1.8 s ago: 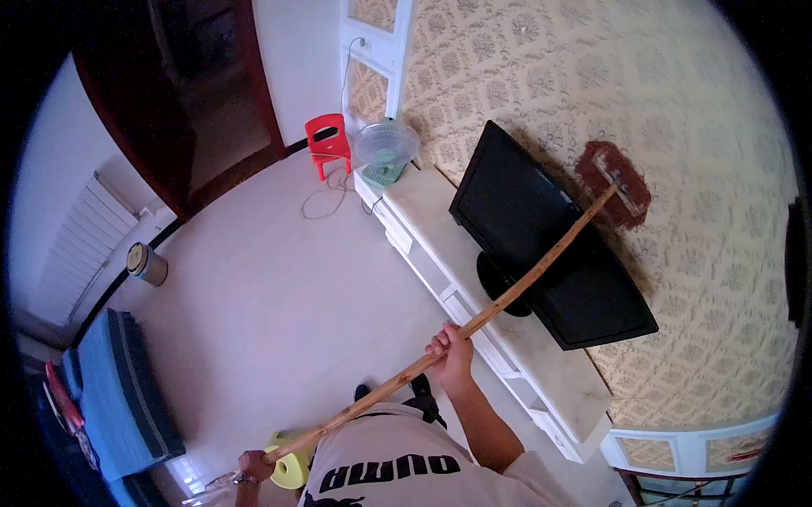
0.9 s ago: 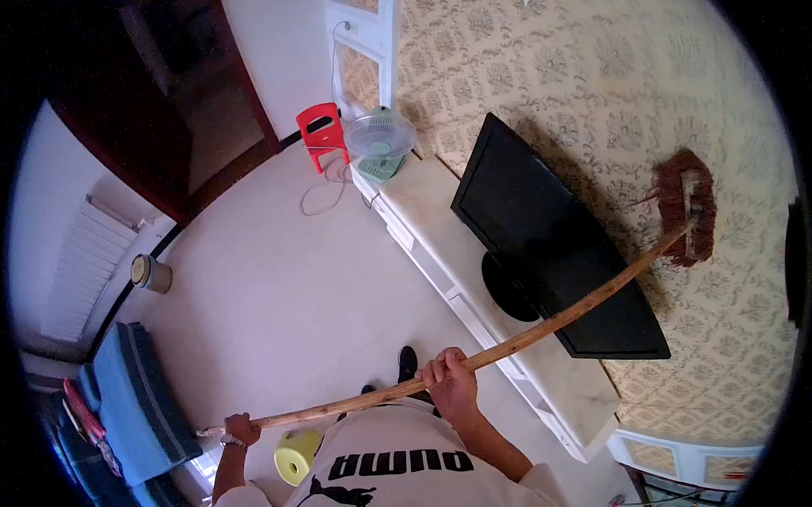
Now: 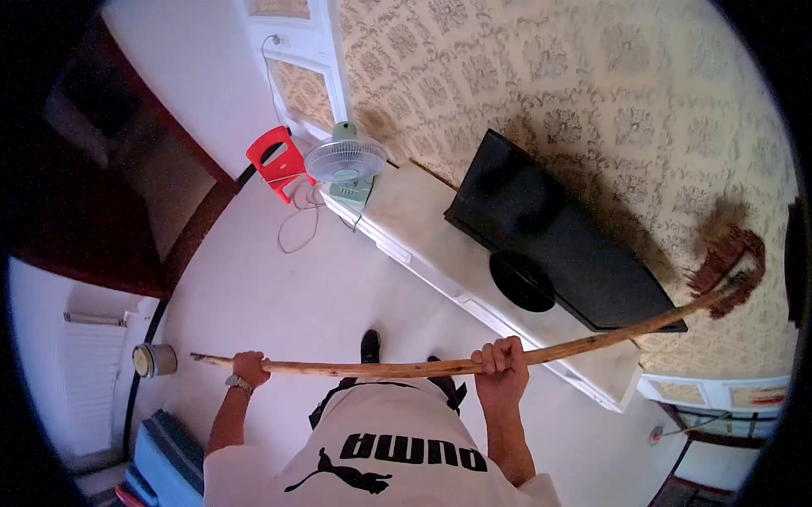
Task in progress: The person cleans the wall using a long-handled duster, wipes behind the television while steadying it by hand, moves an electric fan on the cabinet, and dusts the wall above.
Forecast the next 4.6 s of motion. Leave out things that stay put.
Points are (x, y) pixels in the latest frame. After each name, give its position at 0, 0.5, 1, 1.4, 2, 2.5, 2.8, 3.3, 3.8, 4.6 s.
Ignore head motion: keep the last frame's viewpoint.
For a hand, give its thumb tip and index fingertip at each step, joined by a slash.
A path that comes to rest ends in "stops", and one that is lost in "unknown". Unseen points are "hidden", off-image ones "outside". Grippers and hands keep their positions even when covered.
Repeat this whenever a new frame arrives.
wooden-handled mop with reddish-brown head: (463, 366) (487, 370) (519, 349) (502, 300) (567, 253) (607, 154) (626, 69) outside hidden hidden
left hand: (267, 362)/(261, 365) (295, 286)/(291, 284) (328, 238)/(328, 233) (347, 179)/(347, 171) (289, 194)/(284, 188) unknown
right hand: (520, 340)/(509, 355) (584, 373)/(572, 379) (597, 368)/(589, 371) (588, 356)/(579, 354) (575, 199)/(558, 209) unknown

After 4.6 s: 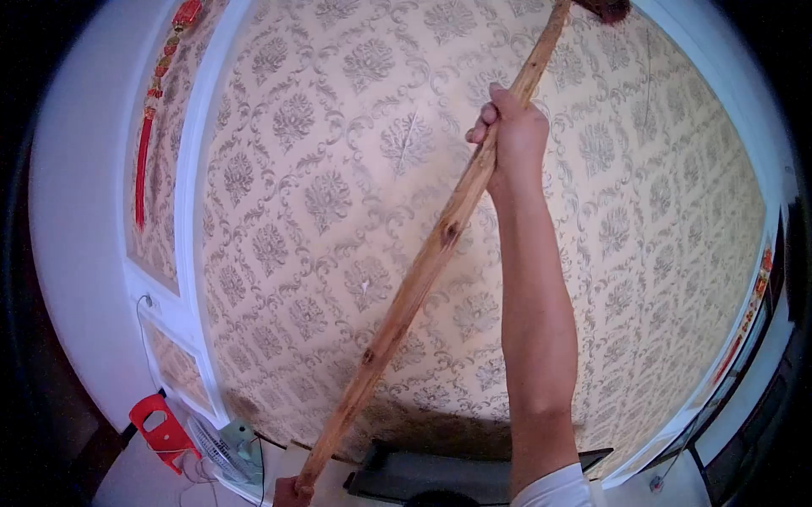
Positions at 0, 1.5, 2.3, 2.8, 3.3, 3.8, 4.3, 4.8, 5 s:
wooden-handled mop with reddish-brown head: (463, 203) hidden hidden (168, 216) (157, 133) (146, 164) (169, 299) (146, 345) (136, 361)

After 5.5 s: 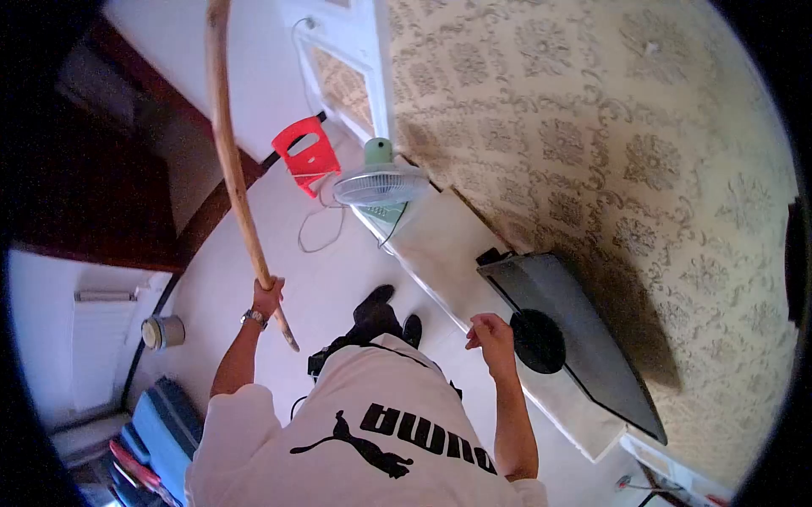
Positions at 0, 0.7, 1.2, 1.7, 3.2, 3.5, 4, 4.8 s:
wooden-handled mop with reddish-brown head: (222, 114) (202, 67) (224, 53) (217, 51) (212, 52) (217, 55) (201, 59) (185, 72)
left hand: (282, 278)/(277, 288) (291, 266)/(287, 268) (299, 269)/(296, 270) (303, 263)/(300, 263) (297, 266)/(295, 258) (288, 259)/(283, 257) (260, 247)/(252, 246) (244, 222)/(236, 225)
right hand: (475, 320)/(471, 322) (479, 354)/(474, 350) (474, 423)/(471, 418) (478, 409)/(475, 405) (491, 395)/(487, 389) (484, 397)/(480, 391) (445, 356)/(440, 353) (335, 158)/(339, 157)

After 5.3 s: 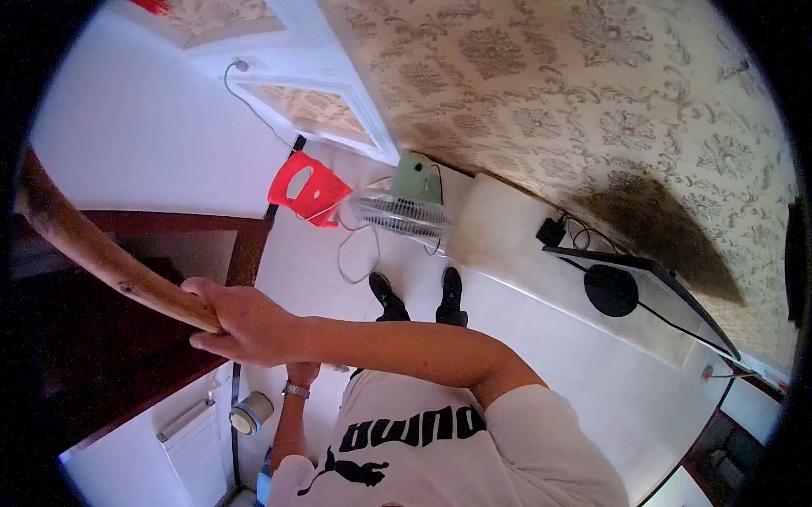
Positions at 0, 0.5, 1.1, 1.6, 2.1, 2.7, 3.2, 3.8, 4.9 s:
wooden-handled mop with reddish-brown head: (133, 281) (165, 237) (119, 283) (147, 331) (191, 362) (208, 356) (209, 355) (196, 350) (200, 347)
green electric table fan: (406, 205) (406, 205) (406, 205) (406, 205) (416, 208) (411, 207) (400, 233) (446, 248) (518, 263)
left hand: (322, 347)/(308, 330) (242, 341)/(244, 326) (106, 250)/(105, 248) (117, 320)/(119, 329) (150, 367)/(160, 375) (161, 366)/(172, 368) (170, 364)/(182, 367) (158, 349)/(166, 357) (157, 337)/(166, 353)
right hand: (195, 344)/(191, 287) (150, 286)/(161, 284) (199, 300)/(201, 277) (458, 189)/(456, 196) (438, 177)/(433, 183) (427, 169)/(420, 172) (400, 180)/(403, 184) (461, 200)/(458, 202) (533, 222)/(529, 229)

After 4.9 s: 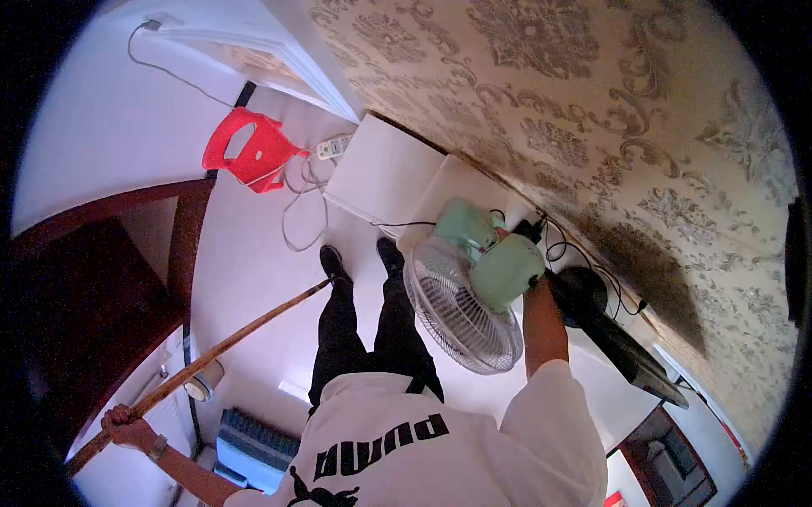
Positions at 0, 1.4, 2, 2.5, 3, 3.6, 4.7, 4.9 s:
wooden-handled mop with reddish-brown head: (142, 407) (133, 385) (138, 390) (135, 391) (134, 388) (112, 405) outside outside
green electric table fan: (482, 279) (478, 304) (470, 277) (451, 275) (457, 285) stops
left hand: (104, 411)/(117, 424) (92, 389)/(101, 395) (103, 392)/(110, 400) (103, 390)/(108, 401) (99, 388)/(104, 399) (80, 402)/(84, 411) outside outside
right hand: (509, 236)/(503, 238) (532, 331)/(561, 318) (495, 254)/(512, 247) (473, 248)/(518, 238) (502, 254)/(526, 245) (497, 384)/(511, 357) outside outside

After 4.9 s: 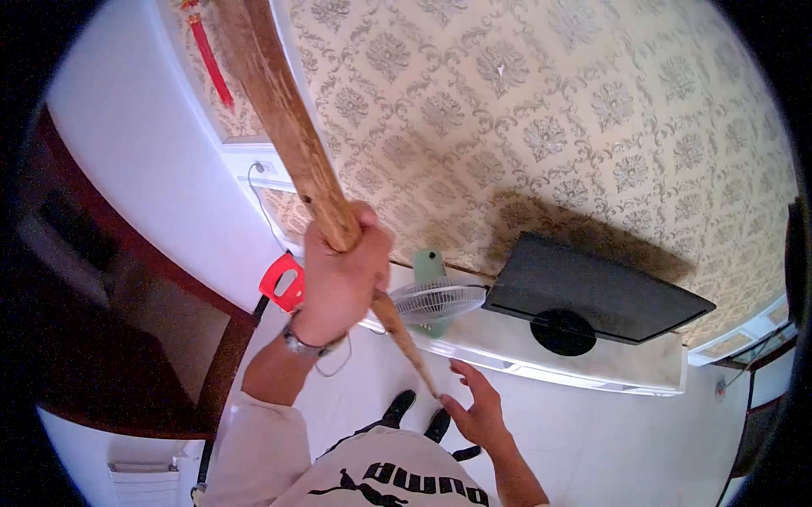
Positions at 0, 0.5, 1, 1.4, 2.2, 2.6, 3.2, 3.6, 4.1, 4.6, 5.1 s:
wooden-handled mop with reddish-brown head: (343, 234) (374, 314) (462, 339) (477, 300) (439, 242) (433, 278) (438, 287) (436, 270) (437, 281) (456, 329) (445, 319)
left hand: (381, 231)/(368, 219) (400, 290)/(401, 278) (473, 258)/(480, 268) (454, 214)/(478, 231) (398, 164)/(410, 176) (390, 207)/(404, 216) (393, 226)/(409, 238) (386, 202)/(412, 212) (388, 206)/(416, 221) (389, 206)/(411, 223) (394, 232)/(415, 251)
right hand: (446, 397)/(459, 363) (477, 449)/(488, 441) (536, 499)/(544, 500) (565, 490)/(568, 491) (546, 449)/(563, 446) (536, 451)/(555, 453) (553, 454)/(570, 455) (562, 454)/(577, 454) (554, 463)/(567, 462) (533, 483)/(548, 489) (534, 490)/(549, 494)

